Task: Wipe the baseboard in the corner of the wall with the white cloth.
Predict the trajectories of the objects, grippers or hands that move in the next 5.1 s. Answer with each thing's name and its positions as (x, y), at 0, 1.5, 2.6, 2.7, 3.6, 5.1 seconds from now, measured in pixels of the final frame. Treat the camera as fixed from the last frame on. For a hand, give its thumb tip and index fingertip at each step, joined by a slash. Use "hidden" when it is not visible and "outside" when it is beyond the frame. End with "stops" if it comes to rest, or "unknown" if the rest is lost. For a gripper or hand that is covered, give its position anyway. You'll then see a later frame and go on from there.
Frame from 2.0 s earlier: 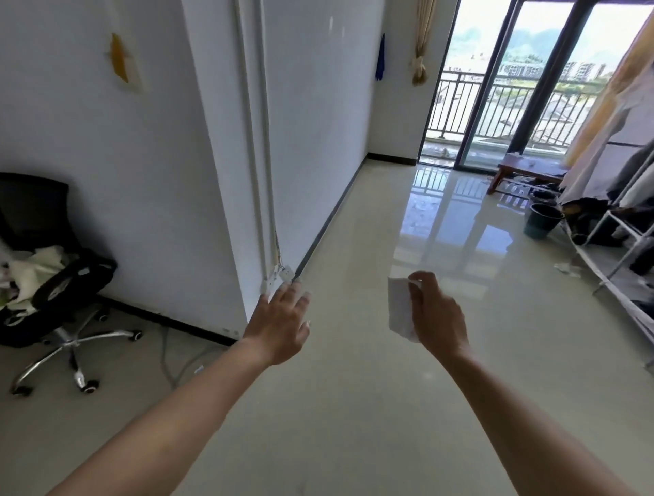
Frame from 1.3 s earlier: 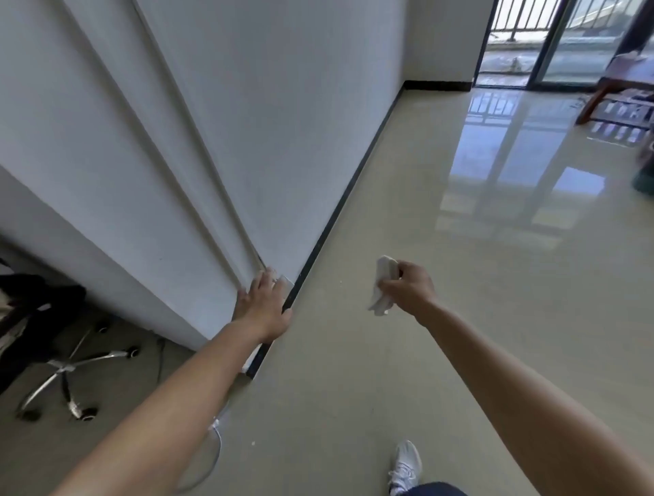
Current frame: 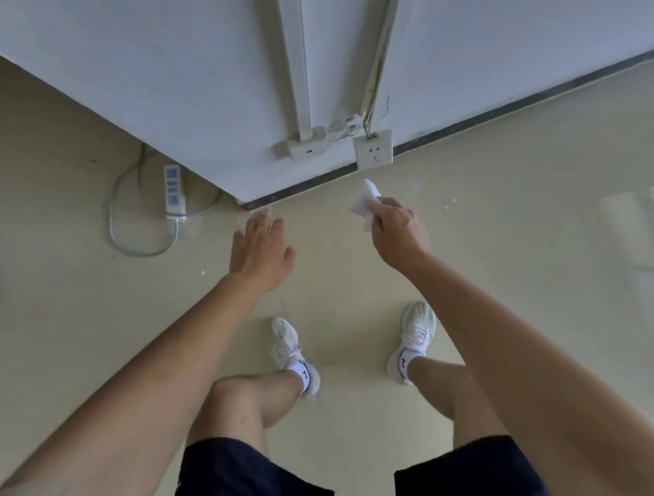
white cloth: (367, 201) (286, 198) (270, 207) (284, 199) (254, 209) (285, 198)
left hand: (288, 243)/(277, 215) (246, 216)/(235, 198) (243, 220)/(235, 200) (242, 220)/(235, 200) (233, 210)/(236, 200) (268, 223)/(256, 206)
right hand: (383, 216)/(371, 217) (289, 204)/(280, 203) (274, 213)/(266, 210) (289, 202)/(286, 196) (255, 210)/(255, 208) (288, 200)/(283, 199)

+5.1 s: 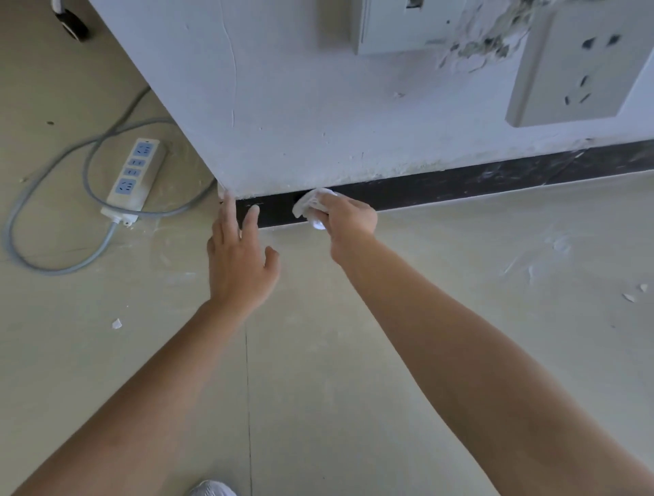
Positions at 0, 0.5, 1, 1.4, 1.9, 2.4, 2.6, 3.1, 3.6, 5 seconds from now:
white cloth: (313, 205) (432, 189) (452, 193) (374, 212) (358, 208) (520, 172) (496, 179) (561, 165) (474, 180) (521, 186)
left hand: (267, 250)/(252, 210) (326, 233)/(324, 198) (320, 224)/(324, 201) (323, 227)/(326, 211) (319, 227)/(322, 226) (344, 225)/(340, 204) (406, 218)/(406, 195) (399, 217)/(419, 172) (395, 223)/(420, 172) (418, 216)/(434, 172)
right hand: (316, 211)/(308, 206) (424, 197)/(423, 203) (452, 195)/(452, 190) (372, 210)/(368, 213) (356, 207)/(355, 209) (533, 172)/(536, 163) (505, 171)/(505, 173) (560, 172)/(568, 164) (479, 180)/(483, 173) (535, 184)/(540, 187)

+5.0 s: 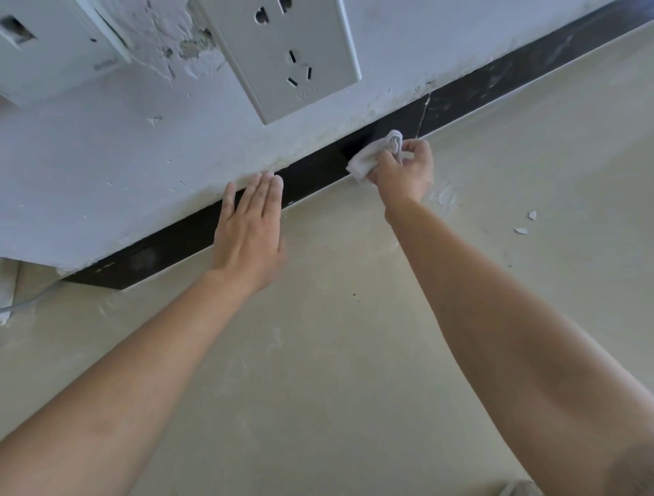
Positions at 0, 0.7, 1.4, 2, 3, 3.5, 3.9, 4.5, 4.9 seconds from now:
white cloth: (376, 154) (405, 141) (471, 96) (497, 87) (450, 103) (603, 18) (605, 27) (554, 58) (449, 112)
left hand: (270, 226)/(271, 174) (341, 169)/(357, 115) (362, 158)/(384, 121) (419, 161)/(419, 105) (422, 214)/(405, 198) (470, 170)/(455, 153) (489, 186)/(470, 160) (426, 175)/(407, 164) (404, 193)/(387, 180)
right hand: (389, 148)/(394, 150) (424, 125)/(421, 125) (467, 96)/(479, 92) (497, 89)/(505, 86) (450, 118)/(451, 103) (605, 21)/(607, 18) (612, 26)/(613, 28) (557, 62)/(563, 55) (447, 127)/(445, 115)

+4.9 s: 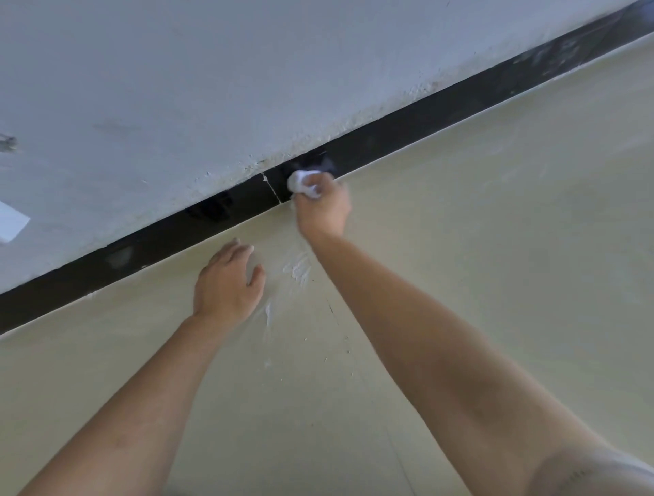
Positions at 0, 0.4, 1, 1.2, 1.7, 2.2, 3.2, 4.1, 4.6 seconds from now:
white cloth: (302, 183) (380, 134) (386, 144) (442, 106) (448, 110) (476, 146) (557, 56) (466, 99) (476, 88)
left hand: (255, 265)/(246, 246) (251, 272)/(248, 247) (248, 272)/(249, 248) (250, 260)/(251, 246) (335, 215)/(328, 187) (402, 189)/(408, 155) (434, 192)/(453, 167) (432, 189)/(447, 169) (430, 189)/(445, 169)
right hand: (300, 198)/(298, 186) (379, 138)/(384, 134) (384, 148)/(386, 142) (441, 110)/(443, 107) (458, 107)/(462, 102) (477, 161)/(484, 148) (544, 59)/(559, 50) (458, 108)/(465, 101) (467, 87)/(484, 89)

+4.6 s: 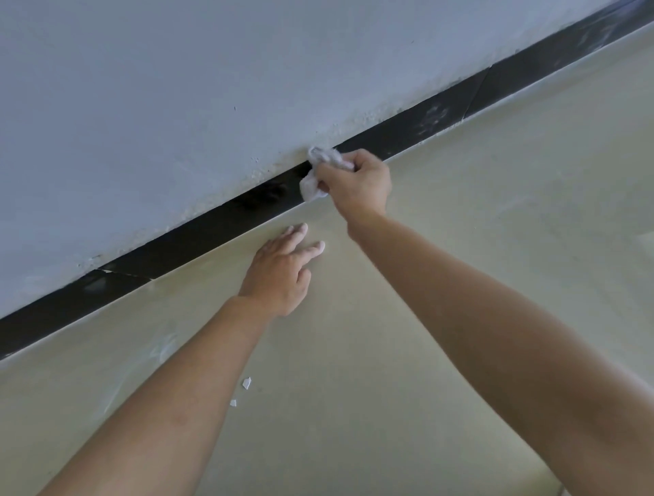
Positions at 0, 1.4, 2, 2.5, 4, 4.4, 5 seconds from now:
white cloth: (320, 170) (386, 152) (373, 155) (582, 53) (498, 79) outside outside
left hand: (299, 264)/(320, 238) (337, 238)/(353, 213) (341, 231)/(355, 210) (424, 179)/(434, 162) (441, 175)/(441, 164) (536, 111)/(543, 100) (590, 116)/(588, 101)
right hand: (313, 168)/(327, 172) (389, 153)/(393, 154) (376, 163)/(380, 162) (577, 68)/(589, 52) (498, 98)/(505, 81) outside outside

